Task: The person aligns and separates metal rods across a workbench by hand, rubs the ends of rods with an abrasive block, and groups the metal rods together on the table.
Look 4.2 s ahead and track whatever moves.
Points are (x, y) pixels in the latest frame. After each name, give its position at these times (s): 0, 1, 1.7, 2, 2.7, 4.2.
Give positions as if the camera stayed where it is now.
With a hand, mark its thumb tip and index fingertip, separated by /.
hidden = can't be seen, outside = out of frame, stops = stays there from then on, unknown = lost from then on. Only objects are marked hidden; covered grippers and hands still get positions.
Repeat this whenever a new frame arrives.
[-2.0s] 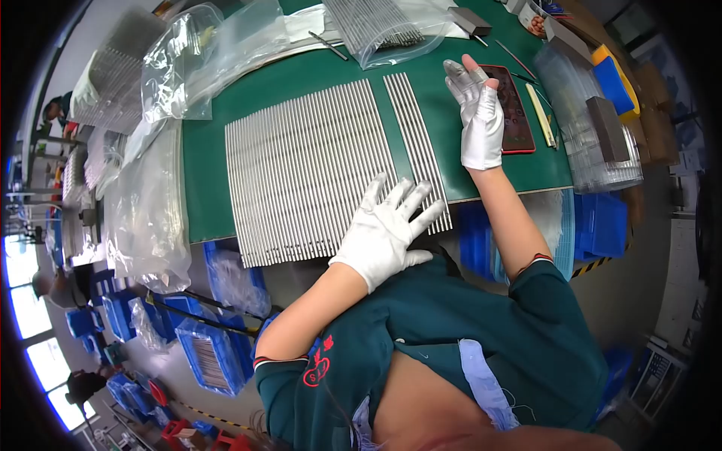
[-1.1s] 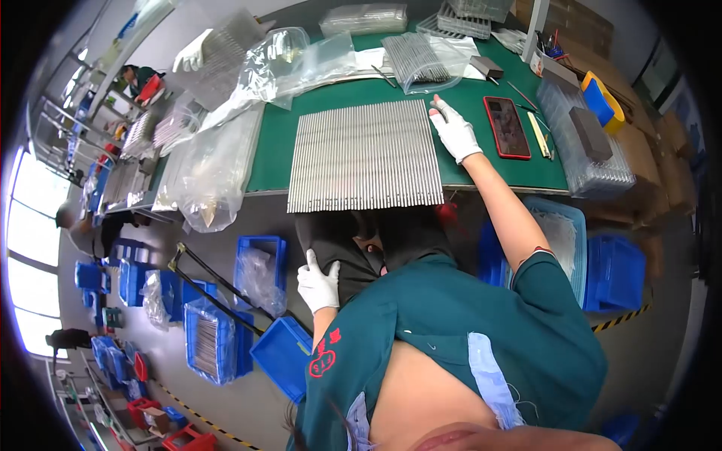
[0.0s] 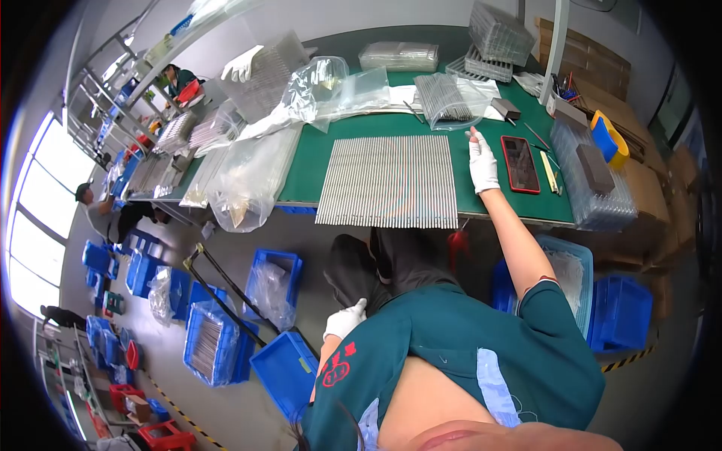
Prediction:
left hand: (363, 313)/(362, 301) (366, 315)/(367, 302) (369, 312)/(372, 303) (365, 310)/(370, 301) (368, 310)/(372, 300) (320, 260)/(329, 248)
right hand: (469, 137)/(469, 129) (464, 148)/(466, 130) (358, 248)/(332, 231) (354, 304)/(329, 292) (382, 270)/(372, 251) (441, 168)/(434, 149)

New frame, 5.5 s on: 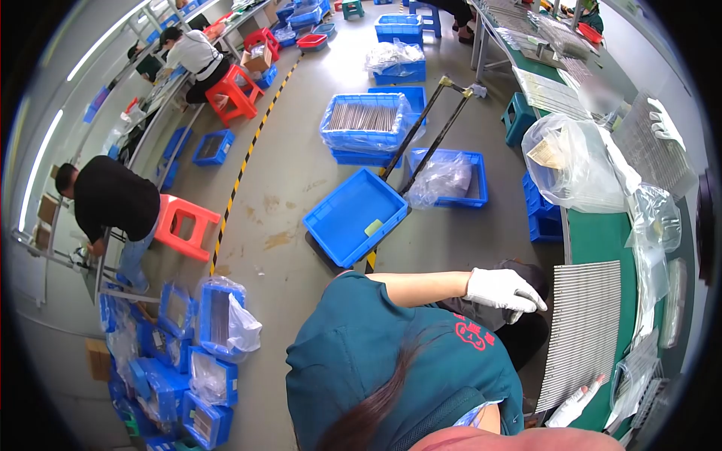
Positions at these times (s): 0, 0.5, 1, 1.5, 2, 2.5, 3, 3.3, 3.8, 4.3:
row of silver metal rods: (584, 327) (584, 327) (584, 327) (584, 327) (584, 327) (584, 327) (584, 327) (583, 339) (574, 335) (571, 341)
left hand: (529, 311)/(538, 312) (529, 310)/(538, 310) (528, 313)/(537, 315) (526, 319)/(535, 318) (523, 327)/(532, 327) (572, 280)/(581, 274) (586, 278)/(601, 260) unknown
right hand: (587, 388)/(602, 377) (587, 388)/(602, 378) (586, 388)/(601, 378) (587, 388)/(603, 378) (586, 386)/(600, 376) (588, 394)/(608, 389) (594, 395)/(612, 395) (589, 385)/(609, 383) (592, 343)/(614, 327) (582, 369)/(603, 356)

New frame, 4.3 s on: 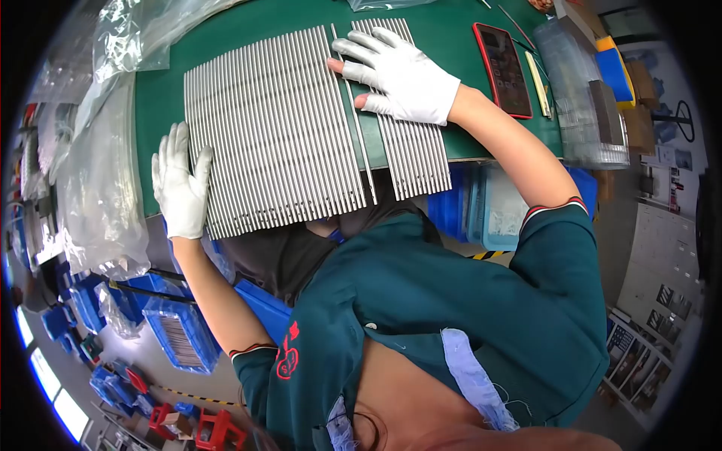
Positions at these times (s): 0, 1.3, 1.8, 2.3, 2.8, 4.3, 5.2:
row of silver metal rods: (310, 126) (297, 125) (291, 130) (297, 129) (330, 109) (317, 118) (319, 117)
left hand: (207, 150)/(183, 123) (209, 148)/(182, 126) (176, 161)/(165, 143) (172, 160)/(157, 141) (239, 215)/(217, 182) (277, 250)/(231, 204) (331, 235)/(313, 176)
right hand: (353, 103)/(330, 60) (327, 129)/(291, 88) (269, 150)/(234, 116) (226, 165)/(193, 141) (425, 75)/(404, 33) (427, 48)/(420, 24) (446, 46)/(441, 14)

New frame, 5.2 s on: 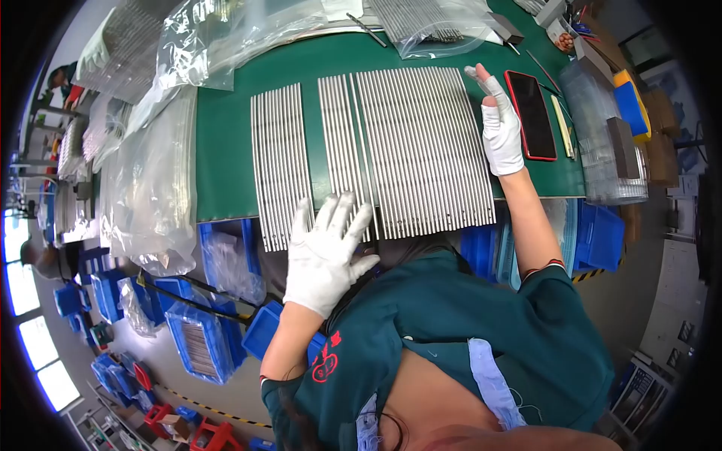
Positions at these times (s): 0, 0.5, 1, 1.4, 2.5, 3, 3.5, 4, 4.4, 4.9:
row of silver metal rods: (370, 153) (378, 149) (388, 144) (392, 141) (378, 143) (377, 146) (374, 150) (377, 152) stops
left hand: (374, 259)/(365, 204) (393, 256)/(392, 198) (417, 250)/(427, 188) (449, 247)/(459, 186) (471, 253)/(483, 190) (431, 246)/(430, 168) (416, 236)/(396, 165) (376, 217)/(336, 155) (374, 157)/(346, 102) (396, 166)/(380, 106)
right hand: (481, 96)/(477, 66) (508, 101)/(510, 66) (540, 111)/(528, 70) (567, 127)/(544, 76) (531, 105)/(517, 71) (441, 128)/(449, 91) (441, 126)/(448, 89) (441, 123)/(448, 85) (439, 126)/(443, 89) (436, 127)/(443, 88)

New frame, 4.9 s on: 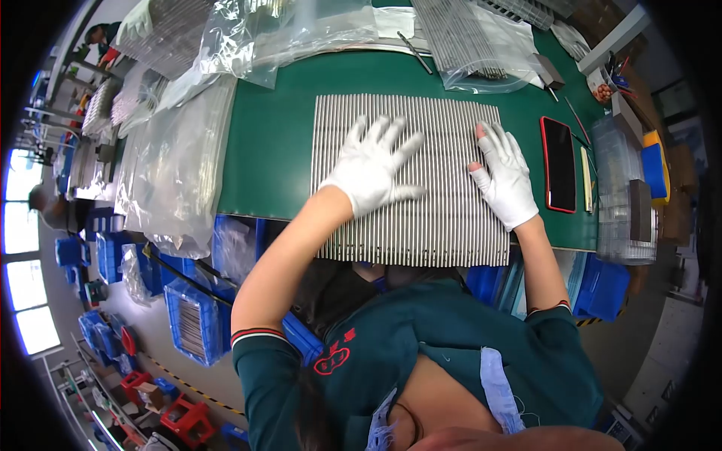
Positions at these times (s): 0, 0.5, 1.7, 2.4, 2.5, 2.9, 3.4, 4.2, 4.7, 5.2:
row of silver metal rods: (411, 178) (413, 179) (400, 179) (397, 176) (396, 177) (387, 181) (395, 181) (405, 182) (414, 179) (415, 178)
left hand: (422, 196)/(417, 134) (489, 156)/(492, 113) (359, 284)/(349, 231) (362, 291)/(356, 241) (356, 288)/(350, 241) (332, 280)/(313, 233) (361, 286)/(358, 237) (428, 282)/(449, 237) (449, 281)/(474, 235) (472, 283)/(498, 235)
right hand: (468, 164)/(480, 126) (487, 160)/(518, 115) (534, 148)/(543, 115) (535, 149)/(540, 113) (534, 148)/(539, 113) (530, 148)/(534, 112) (527, 150)/(530, 113) (538, 162)/(545, 119) (545, 168)/(557, 124) unknown

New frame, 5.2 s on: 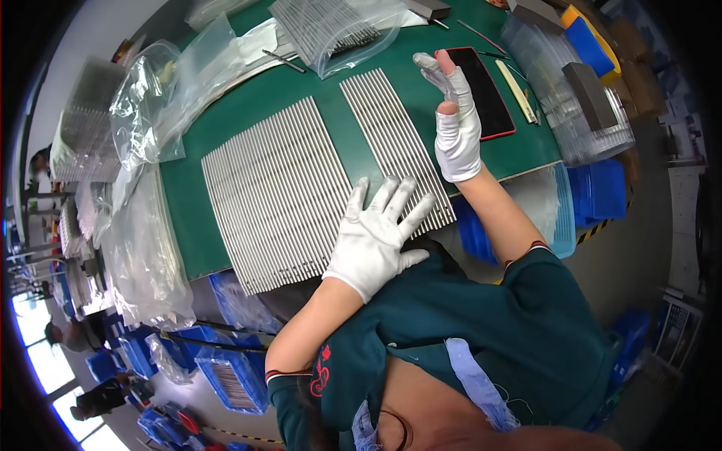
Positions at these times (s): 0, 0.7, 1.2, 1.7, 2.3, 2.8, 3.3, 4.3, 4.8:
row of silver metal rods: (318, 180) (313, 184) (307, 190) (314, 188) (319, 185) (298, 193) (300, 191) stops
left hand: (424, 253)/(428, 195) (429, 256)/(427, 192) (387, 272)/(369, 211) (400, 246)/(373, 180) (396, 256)/(388, 200) (318, 290)/(278, 249) (325, 290)/(280, 249) (396, 260)/(373, 199) (407, 255)/(391, 195)

